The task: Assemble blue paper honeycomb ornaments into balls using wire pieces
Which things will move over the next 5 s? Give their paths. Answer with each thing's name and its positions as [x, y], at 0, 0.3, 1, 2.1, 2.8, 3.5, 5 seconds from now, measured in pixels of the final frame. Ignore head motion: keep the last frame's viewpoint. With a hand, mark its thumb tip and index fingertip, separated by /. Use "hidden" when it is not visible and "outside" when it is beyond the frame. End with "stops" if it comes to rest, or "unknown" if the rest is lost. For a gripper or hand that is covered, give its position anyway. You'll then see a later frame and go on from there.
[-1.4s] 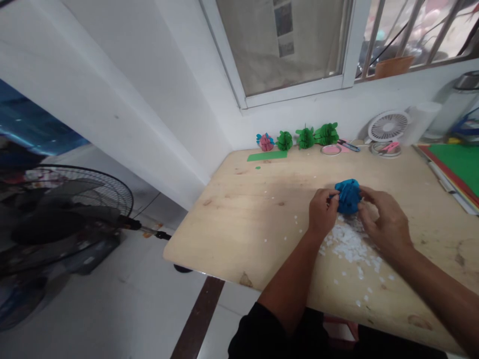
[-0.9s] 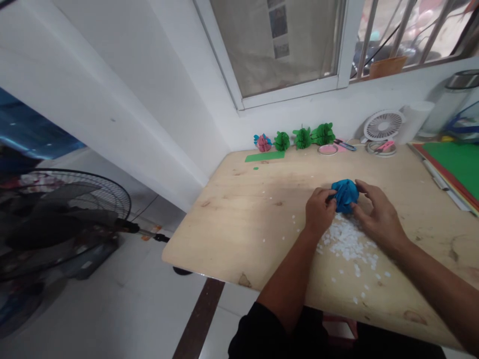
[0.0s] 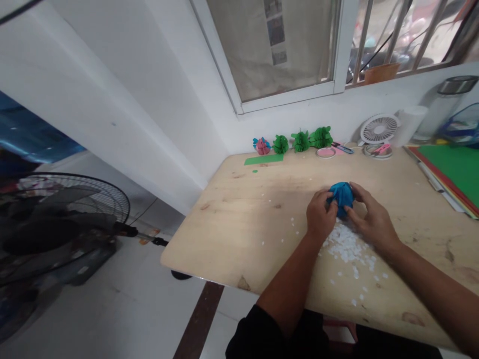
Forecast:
right hand: [345, 207]/[348, 183] [347, 206]/[349, 184] [350, 205]/[350, 183] [350, 205]/[352, 183] [348, 206]/[355, 180] [352, 203]/[356, 182] [346, 210]/[341, 197]

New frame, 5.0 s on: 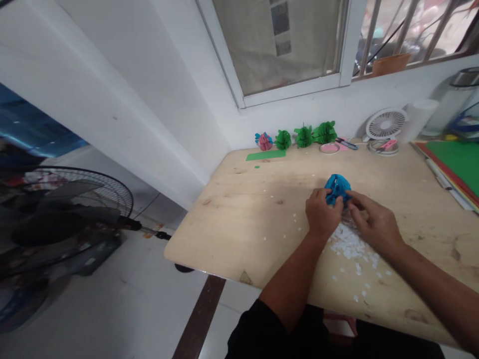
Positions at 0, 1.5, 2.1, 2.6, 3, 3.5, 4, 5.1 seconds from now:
blue paper honeycomb ornament: [338, 189] [337, 192] [337, 193] [340, 189] [341, 190] [342, 189] [343, 191] [348, 195]
left hand: [340, 199]/[335, 193] [332, 198]/[330, 199] [330, 199]/[330, 199] [338, 200]/[340, 200] [340, 204]/[344, 200] [342, 202]/[341, 193] [345, 203]/[345, 194] [330, 197]/[334, 190]
right hand: [350, 207]/[345, 193] [349, 208]/[342, 199] [344, 212]/[336, 200] [347, 208]/[341, 198] [350, 204]/[344, 198] [349, 201]/[346, 198] [349, 201]/[345, 198] [357, 200]/[356, 199]

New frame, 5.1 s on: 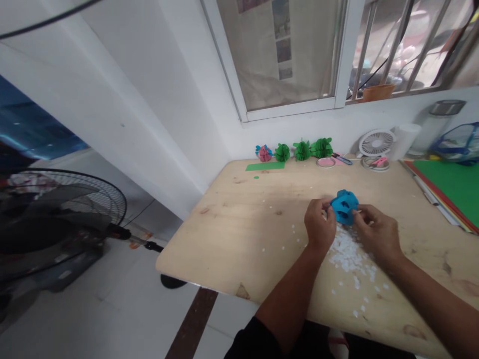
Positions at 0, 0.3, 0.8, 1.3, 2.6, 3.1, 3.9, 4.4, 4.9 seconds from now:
left hand: [328, 209]/[332, 202] [341, 208]/[341, 195] [339, 213]/[344, 206] [341, 212]/[346, 210] [346, 208]/[341, 210] [337, 207]/[335, 208] [336, 208]/[335, 206] [334, 206]/[335, 206] [328, 205]/[331, 205]
right hand: [353, 212]/[352, 211] [350, 216]/[348, 212] stops

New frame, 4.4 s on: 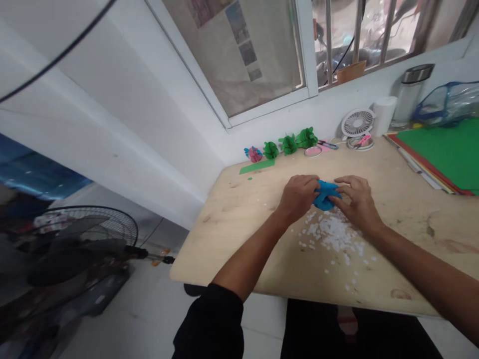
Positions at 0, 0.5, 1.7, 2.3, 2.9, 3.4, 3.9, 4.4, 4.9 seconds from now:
blue paper honeycomb ornament: [326, 195] [323, 195] [331, 199] [327, 196] [327, 194] [327, 196] [319, 192] [308, 189] [308, 189]
left hand: [318, 192]/[318, 192] [312, 192]/[315, 192] [333, 190]/[334, 188] [312, 200]/[316, 195] [318, 200]/[319, 193] [321, 199]/[320, 193] [309, 193]/[312, 190] [301, 192]/[302, 188] [303, 195]/[300, 189]
right hand: [330, 196]/[333, 196] [329, 198]/[331, 197] [333, 194]/[332, 189] [333, 193]/[334, 188] [335, 190]/[337, 187] [336, 191]/[337, 191] [338, 188]/[336, 188] [343, 186]/[341, 186] [347, 183]/[347, 184]

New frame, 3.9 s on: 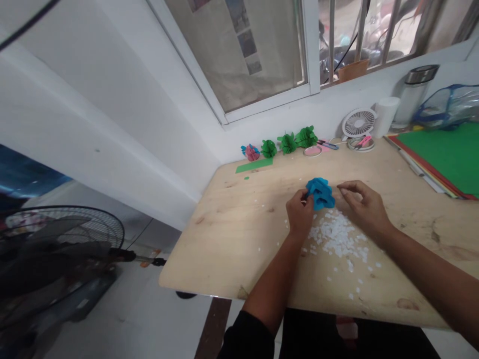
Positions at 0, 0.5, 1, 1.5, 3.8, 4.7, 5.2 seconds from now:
blue paper honeycomb ornament: [320, 194] [309, 190] stops
white tape roll: [360, 143] [360, 143] [360, 143] [360, 143] [360, 168] [368, 166] [369, 164]
pink thread snips: [364, 142] [364, 142] [364, 142] [364, 142] [362, 163] [382, 164] [397, 164]
left hand: [311, 195]/[313, 192] [302, 194]/[303, 190] [304, 197]/[301, 190] [301, 194]/[297, 187] [298, 195]/[304, 190] [298, 195]/[306, 192] [302, 197]/[309, 193]
right hand: [341, 191]/[339, 190] [347, 189]/[344, 189] [351, 186]/[350, 186] [362, 176]/[361, 178] [359, 171]/[363, 173] unknown

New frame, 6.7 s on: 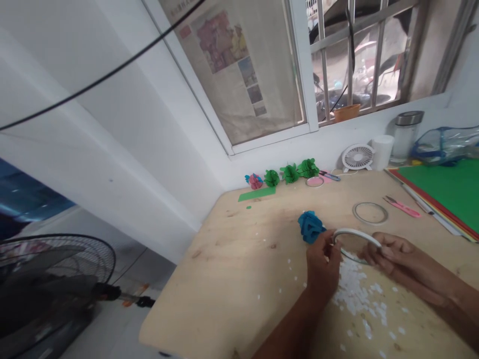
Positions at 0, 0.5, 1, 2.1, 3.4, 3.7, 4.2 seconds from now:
white tape roll: [357, 245] [350, 252] [379, 270] [353, 260] [364, 271] [362, 271] [357, 272]
left hand: [340, 243]/[342, 236] [333, 244]/[337, 234] [353, 259]/[359, 247] [327, 248]/[338, 239] [338, 250]/[344, 233] [345, 251]/[351, 236] [339, 251]/[347, 235]
right hand: [378, 250]/[376, 257] [377, 249]/[366, 254] [366, 249]/[368, 277] [372, 264]/[368, 284] [359, 258]/[380, 283] [357, 253]/[379, 282] [366, 241]/[361, 246]

